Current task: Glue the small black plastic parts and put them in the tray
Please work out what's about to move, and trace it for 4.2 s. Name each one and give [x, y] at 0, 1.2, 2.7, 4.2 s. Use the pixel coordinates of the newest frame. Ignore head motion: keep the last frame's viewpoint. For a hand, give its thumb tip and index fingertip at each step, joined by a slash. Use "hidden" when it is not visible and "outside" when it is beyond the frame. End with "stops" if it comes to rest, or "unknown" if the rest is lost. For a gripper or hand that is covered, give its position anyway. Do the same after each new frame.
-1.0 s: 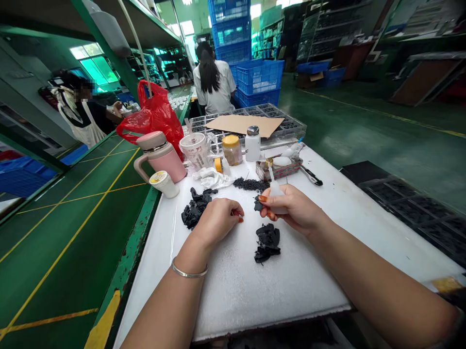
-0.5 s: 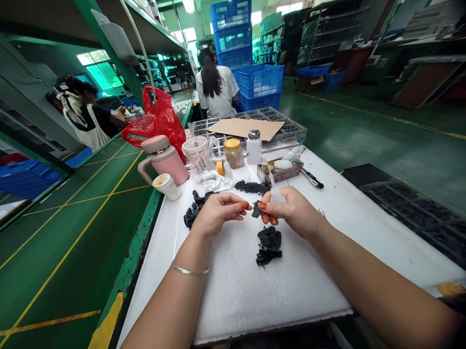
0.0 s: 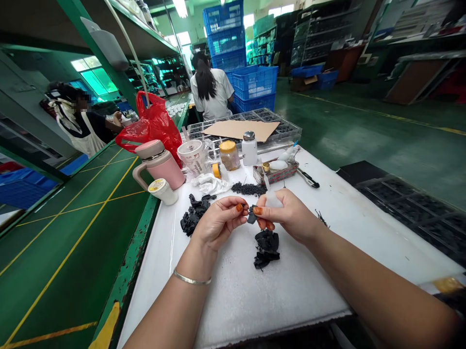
left hand: [246, 208]/[243, 202] [249, 207]/[246, 208] [252, 208]/[245, 207] [253, 213]/[247, 211]

